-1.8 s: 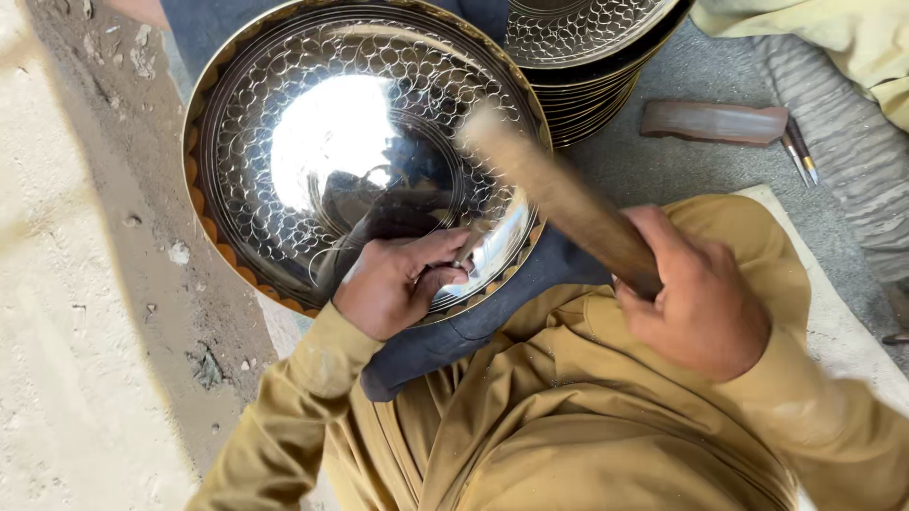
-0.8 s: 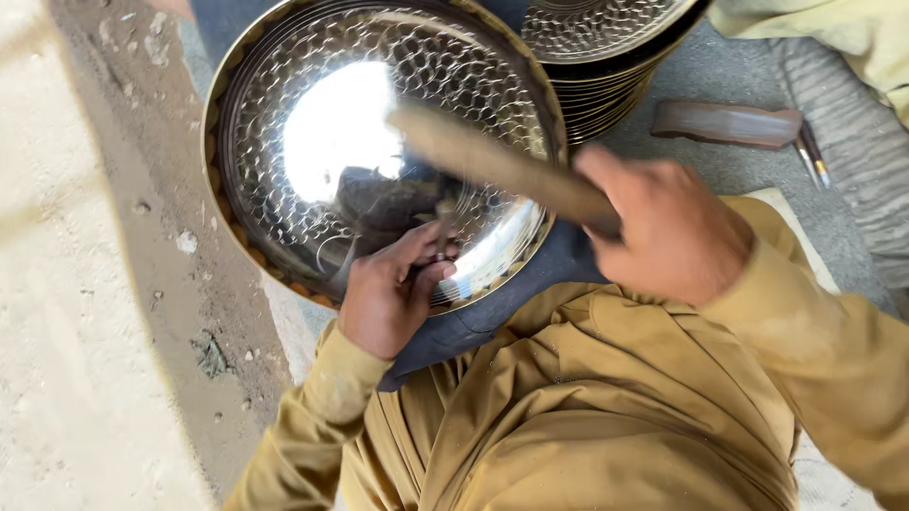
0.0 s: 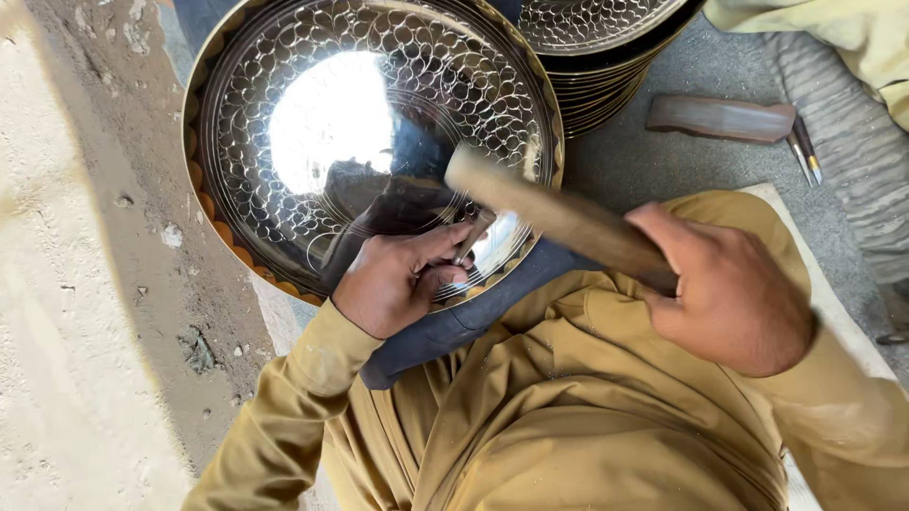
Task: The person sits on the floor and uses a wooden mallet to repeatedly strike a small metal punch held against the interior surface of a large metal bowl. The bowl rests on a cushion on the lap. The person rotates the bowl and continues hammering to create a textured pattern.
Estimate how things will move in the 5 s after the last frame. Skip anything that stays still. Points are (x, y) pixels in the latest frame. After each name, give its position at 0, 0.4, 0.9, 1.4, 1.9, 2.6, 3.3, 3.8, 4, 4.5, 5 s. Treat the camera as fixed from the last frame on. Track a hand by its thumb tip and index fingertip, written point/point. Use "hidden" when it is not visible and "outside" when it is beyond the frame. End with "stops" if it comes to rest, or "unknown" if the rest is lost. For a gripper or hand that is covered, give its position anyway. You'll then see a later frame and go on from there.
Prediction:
wooden mallet stick: (579, 230) (629, 312) (557, 134) (453, 126) (513, 183) (580, 251) (376, 194) (524, 195) (568, 210) (578, 267) (472, 165)
small metal punch: (473, 237) (498, 296) (366, 218) (384, 250) (426, 236) (420, 235) (360, 266) (421, 238) (452, 250) (452, 249) (400, 237)
left hand: (454, 276)/(474, 225) (458, 300)/(512, 283) (392, 243)/(372, 212) (421, 264)/(389, 249) (439, 267)/(430, 221) (430, 271)/(428, 220) (410, 272)/(371, 264) (435, 273)/(423, 221) (450, 282)/(460, 232) (449, 288)/(465, 240) (421, 272)/(399, 225)
right hand: (629, 283)/(628, 226) (596, 332)/(605, 293) (529, 221)/(562, 158) (557, 180)/(517, 96) (622, 241)/(584, 187) (584, 310)/(605, 277) (445, 167)/(410, 145) (615, 241)/(583, 187) (606, 288)/(610, 246) (576, 312)/(598, 291) (550, 217)/(526, 161)

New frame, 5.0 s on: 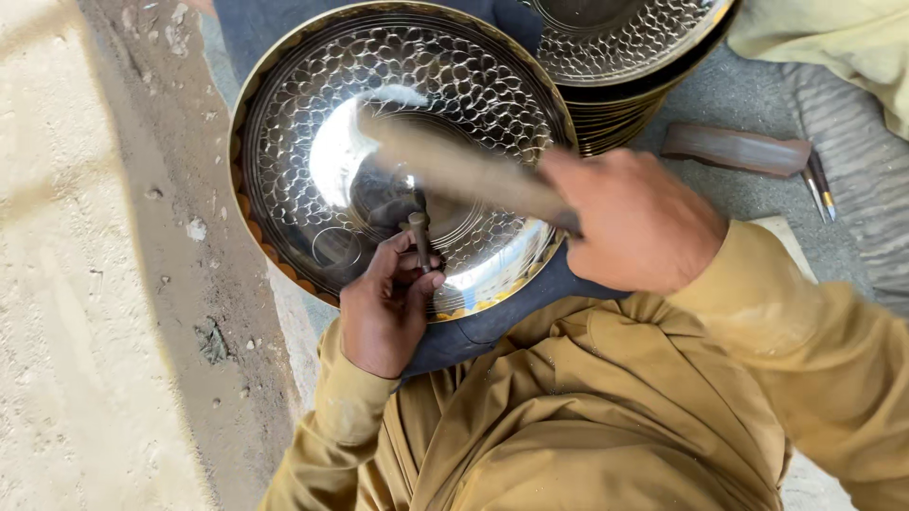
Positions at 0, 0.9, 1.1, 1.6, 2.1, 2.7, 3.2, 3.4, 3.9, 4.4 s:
wooden mallet stick: (497, 179) (430, 186) (429, 178) (499, 183) (523, 176) (564, 224) (580, 299) (591, 226) (454, 192) (411, 151)
small metal punch: (422, 243) (392, 257) (390, 258) (414, 256) (412, 247) (465, 244) (503, 280) (438, 246) (403, 258) (394, 264)
left hand: (440, 278)/(422, 231) (436, 269)/(398, 252) (435, 272)/(392, 254) (448, 276)/(415, 242) (448, 273)/(410, 241) (467, 276)/(461, 226) (468, 292)/(512, 260) (463, 276)/(446, 232) (439, 272)/(402, 253) (443, 270)/(401, 266)
right hand: (569, 234)/(550, 178) (520, 187)/(487, 161) (507, 175)/(472, 137) (562, 171)/(528, 142) (593, 173)/(565, 133) (625, 266)/(616, 210) (602, 338)/(626, 308) (609, 295)/(632, 260) (510, 180)/(477, 153) (467, 143)/(448, 110)

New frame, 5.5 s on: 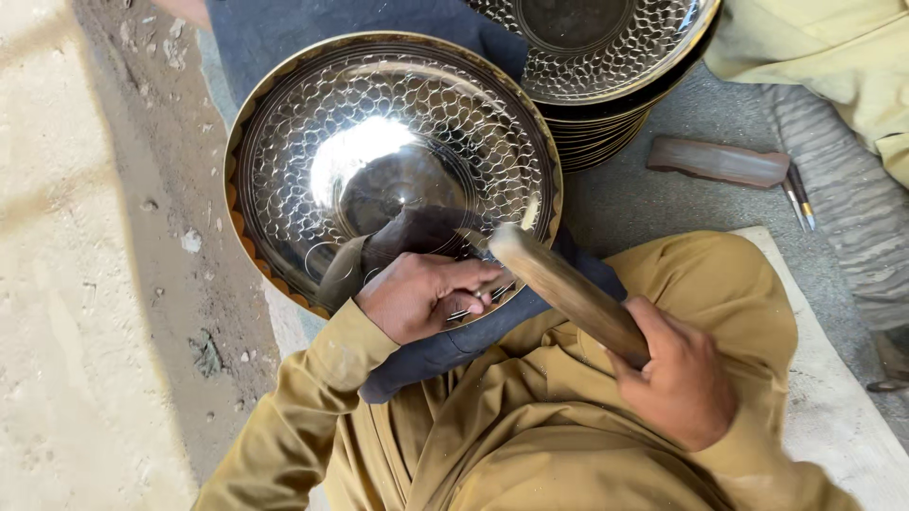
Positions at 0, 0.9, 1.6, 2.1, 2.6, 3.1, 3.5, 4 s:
wooden mallet stick: (579, 302) (483, 183) (353, 172) (422, 193) (548, 246) (575, 315) (543, 170) (583, 247)
small metal punch: (490, 287) (383, 278) (369, 286) (386, 275) (450, 267) (479, 280) (431, 253) (483, 266)
left hand: (472, 305)/(504, 273) (420, 302)/(389, 274) (414, 292)/(379, 293) (430, 291)/(395, 274) (454, 295)/(451, 246) (470, 301)/(485, 270) (456, 282)/(437, 240) (473, 297)/(488, 254)
right hand: (601, 346)/(619, 301) (543, 246)/(545, 181) (406, 174)/(387, 128) (479, 184)/(466, 169) (623, 285)/(602, 223) (588, 367)/(608, 321) (603, 238)/(604, 177) (628, 297)/(633, 257)

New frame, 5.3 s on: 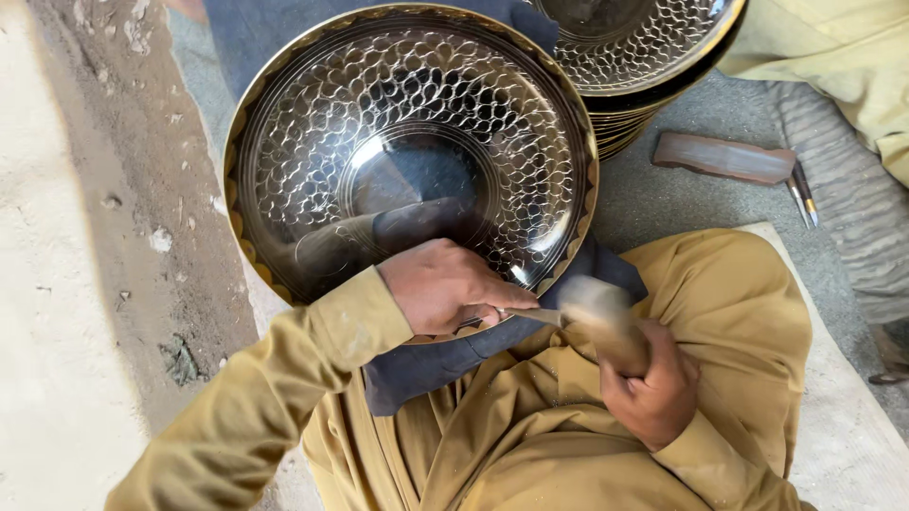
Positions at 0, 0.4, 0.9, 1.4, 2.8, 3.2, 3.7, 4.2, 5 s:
wooden mallet stick: (611, 329) (617, 224) (551, 152) (599, 280) (660, 225) (559, 166) (591, 232) (604, 288) (583, 213)
small metal punch: (531, 314) (444, 254) (456, 244) (512, 267) (432, 241) (449, 244) (482, 249) (528, 267) (472, 241)
left hand: (493, 323)/(533, 307) (461, 289)/(447, 242) (473, 273)/(460, 228) (494, 295)/(514, 251) (458, 265)/(447, 227) (465, 270)/(447, 227) (479, 278)/(483, 230) (486, 283)/(532, 257) (462, 272)/(468, 230)
right hand: (599, 348)/(618, 327) (619, 287)/(659, 245) (669, 215)/(640, 173) (628, 335)/(642, 294) (633, 297)/(680, 255) (645, 233)/(631, 162) (661, 296)/(658, 235) (617, 340)/(634, 309) (641, 296)/(644, 241)

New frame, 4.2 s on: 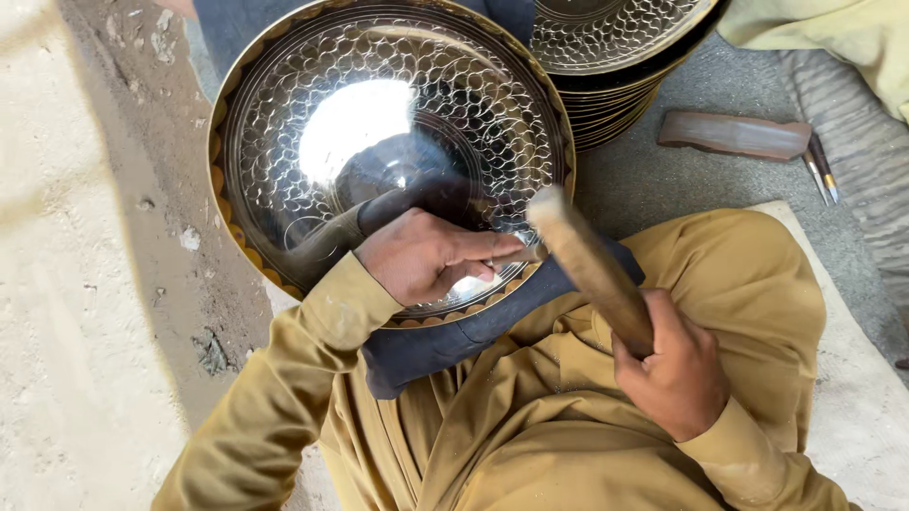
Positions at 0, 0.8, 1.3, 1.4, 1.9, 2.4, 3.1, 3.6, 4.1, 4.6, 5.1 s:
wooden mallet stick: (599, 277) (573, 199) (547, 164) (531, 139) (580, 236) (624, 257) (532, 189) (487, 160) (531, 181) (584, 139) (488, 177)
small metal punch: (517, 257) (456, 231) (404, 235) (409, 236) (457, 233) (514, 254) (431, 221) (380, 248) (411, 233) (409, 220) (383, 238)
left hand: (475, 274)/(520, 246) (448, 263)/(451, 220) (433, 251)/(405, 221) (432, 251)/(407, 220) (455, 255)/(459, 213) (460, 256)/(513, 239) (440, 243)/(429, 205) (423, 251)/(395, 255) (431, 247)/(416, 218) (421, 244)/(413, 206) (423, 248)/(404, 243)
right hand: (613, 330)/(631, 298) (635, 284)/(637, 227) (621, 225)/(615, 149) (627, 209)/(610, 141) (650, 290)/(648, 233) (608, 309)/(634, 287) (626, 254)/(623, 200) (598, 191)/(559, 122) (655, 225)/(625, 168) (651, 216)/(660, 156) (593, 176)/(557, 136)

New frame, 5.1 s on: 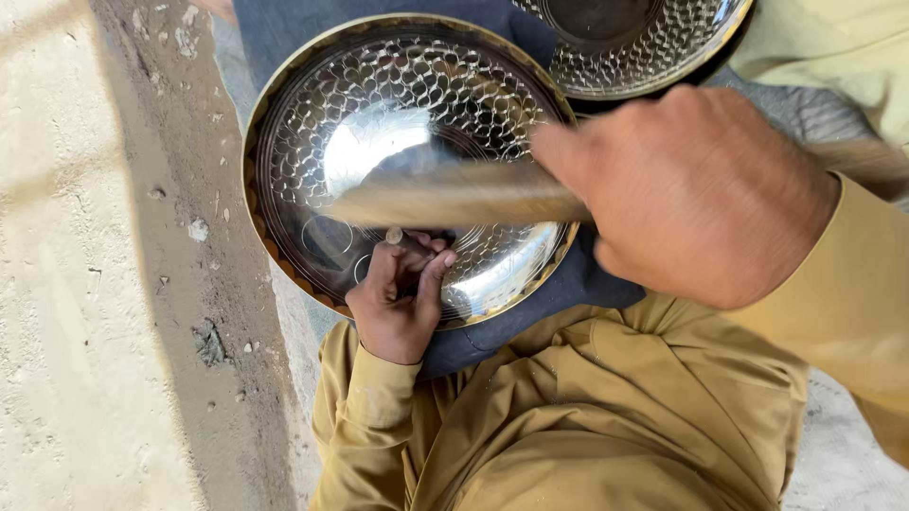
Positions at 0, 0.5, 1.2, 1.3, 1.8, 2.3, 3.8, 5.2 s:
large patterned metal bowl: (412, 169) (422, 184) (426, 210) (414, 186) stops
wooden mallet stick: (523, 193) (554, 147) (568, 219) (571, 207) (522, 153) (548, 226) (427, 210) (575, 315)
small metal punch: (411, 244) (329, 294) (348, 296) (398, 280) (428, 262) (467, 253) (398, 269) (500, 301)
left hand: (448, 256)/(430, 250) (363, 327)/(337, 283) (394, 315)/(376, 290) (431, 308)/(414, 278) (454, 284)/(423, 250) (466, 286)/(461, 242) (437, 281)/(402, 266) (469, 309)/(510, 277)
right hand: (626, 199)/(593, 158) (571, 238)/(581, 166) (564, 276)/(592, 244) (567, 266)/(596, 234) (617, 222)/(596, 130) (641, 283)/(613, 222) (510, 201)/(467, 169) (601, 356)/(622, 325)

